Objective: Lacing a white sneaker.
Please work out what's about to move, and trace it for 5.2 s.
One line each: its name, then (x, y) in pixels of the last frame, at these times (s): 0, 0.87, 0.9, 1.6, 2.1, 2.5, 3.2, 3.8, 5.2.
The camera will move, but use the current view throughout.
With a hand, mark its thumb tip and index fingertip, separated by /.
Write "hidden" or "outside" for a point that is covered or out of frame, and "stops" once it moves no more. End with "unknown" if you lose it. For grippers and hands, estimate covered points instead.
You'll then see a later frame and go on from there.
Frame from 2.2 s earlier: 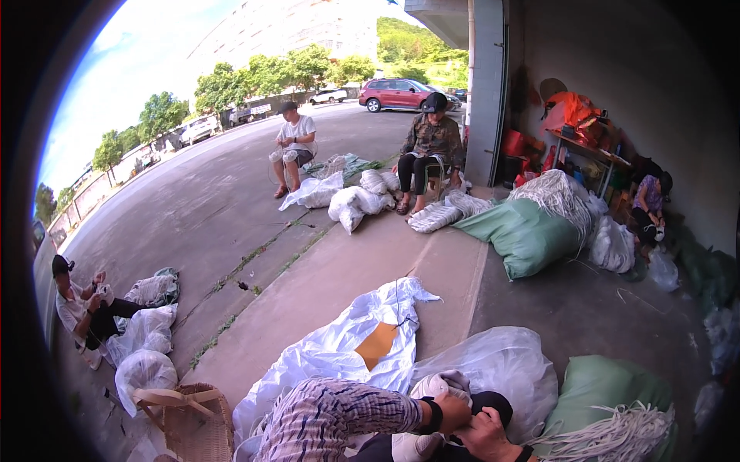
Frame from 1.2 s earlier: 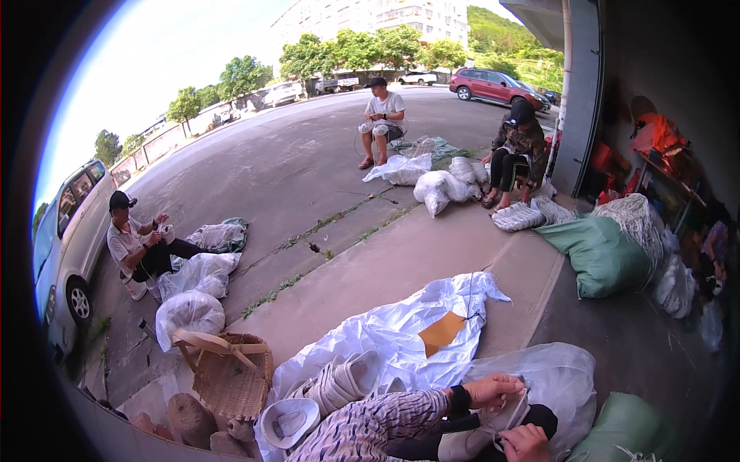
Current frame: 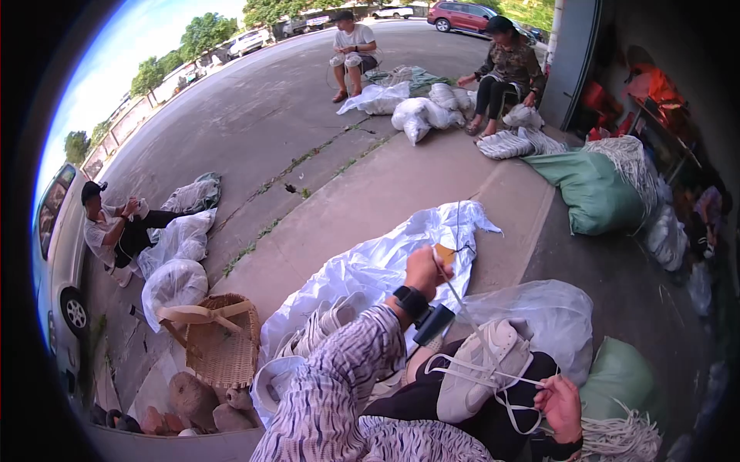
white sneaker: (480, 370) (479, 370) (479, 371) (496, 371) (494, 370) (486, 369) stops
white shoelace: (488, 367) (508, 393) (506, 393) (498, 376) (501, 379) (504, 375) (495, 374) (494, 362) (486, 372)
left hand: (430, 247)/(436, 254) (501, 381)/(515, 375) (503, 381)/(519, 377) (476, 358)/(477, 353) (486, 357)/(485, 353) (483, 367)/(479, 358) (480, 342)/(477, 340) (469, 298)/(470, 295) (475, 337)/(482, 331)
right hand: (560, 375)/(550, 385) (509, 401)/(510, 398) (503, 405)/(505, 401) (520, 383)/(519, 381) (504, 406)/(507, 405) (567, 375)/(563, 378) (496, 394)/(502, 391) (518, 380)/(523, 379) (496, 386)/(503, 388)

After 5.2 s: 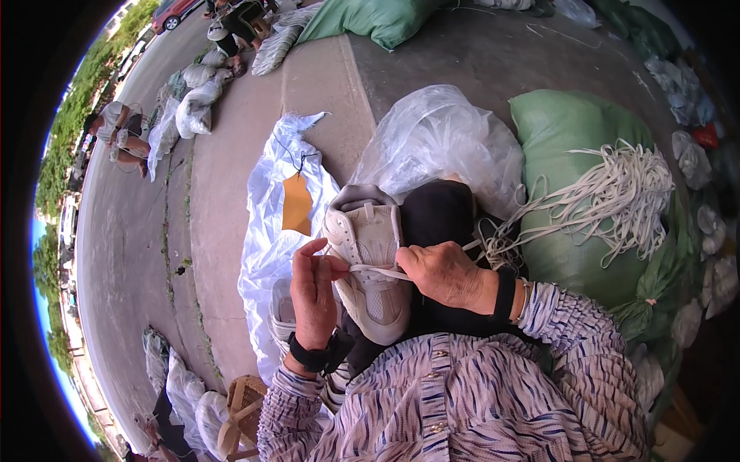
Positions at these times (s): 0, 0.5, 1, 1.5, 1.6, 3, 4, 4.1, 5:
white sneaker: (370, 263) (369, 264) (368, 263) (373, 264) (373, 264) (339, 302) (374, 266) (375, 265) (367, 263)
white shoelace: (376, 270) (380, 271) (385, 270) (376, 273) (384, 269) (394, 289) (415, 258) (414, 260) (401, 251)
left hand: (322, 259)/(326, 243) (353, 271)/(351, 278) (357, 271)/(349, 271) (354, 271)/(361, 259) (357, 273)/(358, 260) (412, 295)/(424, 260) (385, 278)/(394, 261) (374, 274)/(378, 263) (354, 284)/(345, 277)
right hand: (408, 267)/(415, 263) (412, 261)/(409, 255) (414, 260)/(411, 254) (404, 253)/(399, 250) (404, 254)/(395, 247) (400, 275)/(388, 284) (422, 226)/(417, 233) (419, 235)/(416, 242) (499, 184)/(492, 183)

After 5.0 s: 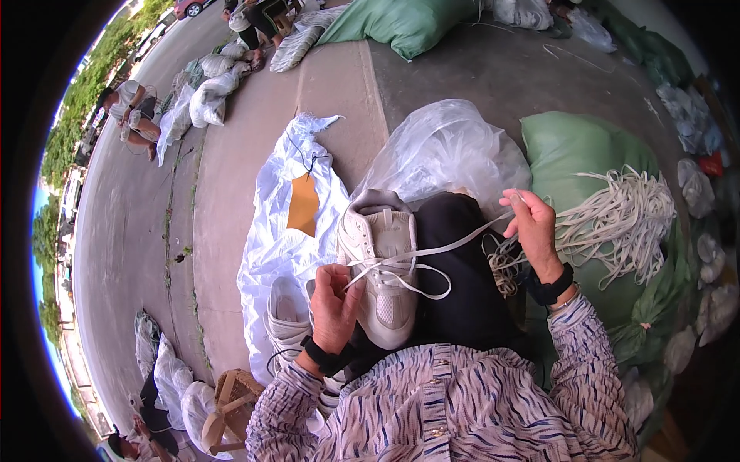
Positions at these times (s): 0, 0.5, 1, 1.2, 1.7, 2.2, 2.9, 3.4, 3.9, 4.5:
white sneaker: (382, 269) (382, 269) (382, 269) (382, 269) (382, 264) (383, 265) (379, 268) (379, 272) (379, 281) (379, 290)
white shoelace: (407, 259) (372, 260) (360, 268) (376, 270) (387, 267) (388, 269) (390, 269) (392, 269) (394, 271) (400, 279)
left hand: (358, 287)/(350, 280) (267, 235)/(267, 229) (223, 262)/(220, 259) (276, 287)/(281, 293) (357, 259)/(359, 266) (354, 263)/(358, 269) (362, 257)/(363, 269) (368, 263)/(362, 254) (375, 260)/(372, 255) (390, 248)/(391, 232)
right hand: (507, 201)/(501, 200) (430, 280)/(427, 282) (446, 276)/(446, 273) (493, 237)/(485, 237) (425, 260)/(429, 259) (424, 259)/(430, 258) (427, 259)/(427, 257) (430, 260)/(428, 256) (424, 254)/(414, 251) (422, 254)/(416, 247)

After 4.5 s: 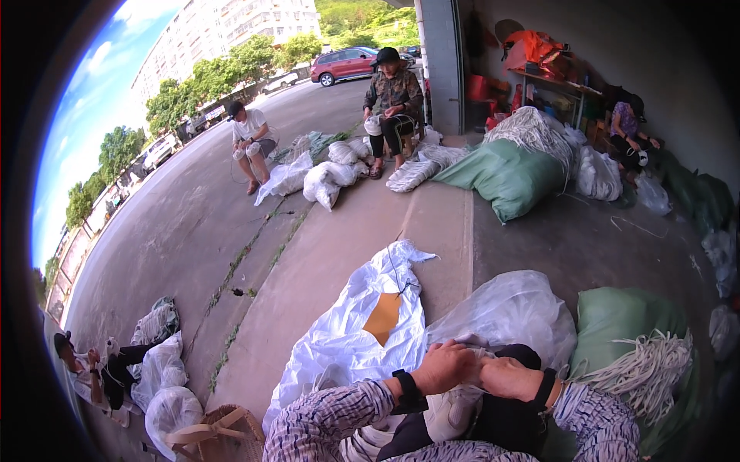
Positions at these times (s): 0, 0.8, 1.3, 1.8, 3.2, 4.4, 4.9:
white sneaker: (454, 395) (464, 383) (466, 384) (470, 385) (460, 386) stops
white shoelace: (465, 395) (465, 389) (479, 384) (493, 383) (473, 386) (486, 387) (475, 385)
left hand: (468, 370)/(472, 360) (465, 374)/(469, 367) (459, 373)/(457, 369) (466, 372)/(478, 361) (462, 366)/(469, 357) (465, 375)/(466, 372) (467, 387)/(466, 402)
right hand: (487, 382)/(482, 376) (488, 378)/(489, 377) (499, 353)/(493, 348) (509, 347)/(499, 344) (486, 375)/(487, 373) (494, 367)/(488, 368) (487, 383)/(491, 381)

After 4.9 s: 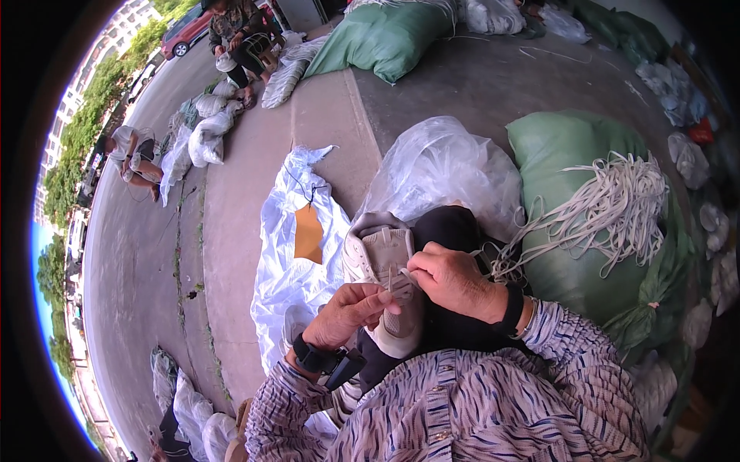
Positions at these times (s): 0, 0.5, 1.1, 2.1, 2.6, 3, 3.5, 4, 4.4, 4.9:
white shoelace: (399, 283) (375, 275) (389, 273) (392, 277) (402, 267) (394, 279) (392, 277) (387, 268) (389, 275) (383, 278)
left hand: (385, 292)/(395, 309) (204, 286)/(212, 268) (187, 301)/(197, 290) (369, 259)/(372, 254) (373, 287)/(363, 270) (370, 291)/(360, 287) (368, 276)/(356, 271) (323, 252)/(321, 246) (328, 278)/(328, 276) (321, 269)/(320, 252)
right hand: (415, 272)/(419, 268) (445, 286)/(444, 286) (609, 198)/(603, 202) (416, 265)/(419, 257) (472, 233)/(475, 233) (424, 279)/(425, 272) (421, 272)/(416, 267) (418, 263)/(415, 247) (468, 250)/(468, 252) (415, 262)/(418, 259)

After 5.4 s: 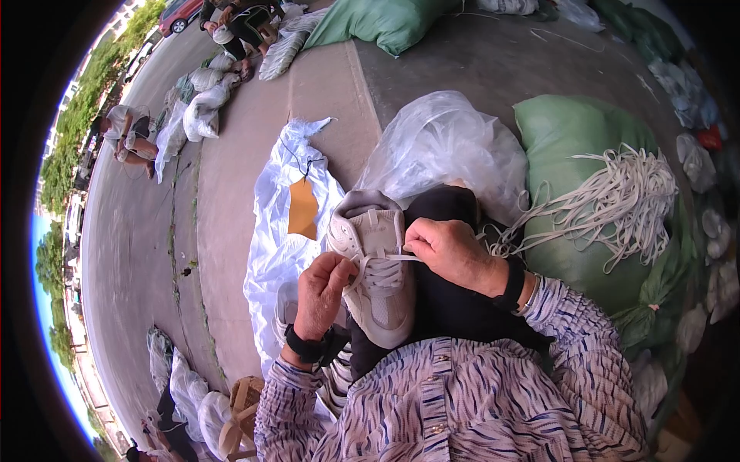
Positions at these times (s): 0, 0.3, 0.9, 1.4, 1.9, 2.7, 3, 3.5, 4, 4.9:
white sneaker: (372, 268) (372, 269) (365, 272) (372, 279) (365, 281) (375, 268) (375, 268) (380, 264) (376, 265) (373, 269)
white shoelace: (383, 263) (382, 264) (382, 265) (393, 270) (388, 264) (397, 235) (394, 245) (378, 253) (385, 257) (377, 259)
left hand: (347, 260)/(352, 269) (348, 262)/(354, 271) (351, 254)/(347, 237) (370, 257)/(376, 246) (362, 225)/(374, 225) (411, 273)/(423, 255) (270, 224)/(288, 221) (204, 242)/(213, 228) (355, 261)/(341, 253) (296, 247)/(304, 249)
right hand: (411, 240)/(415, 237) (417, 247)/(412, 243) (414, 246)/(407, 241) (412, 246)/(410, 238) (389, 204)/(388, 206) (407, 199)/(396, 200) (557, 118)/(552, 125) (424, 209)/(424, 207) (424, 232)/(429, 230) (421, 238)/(420, 233)

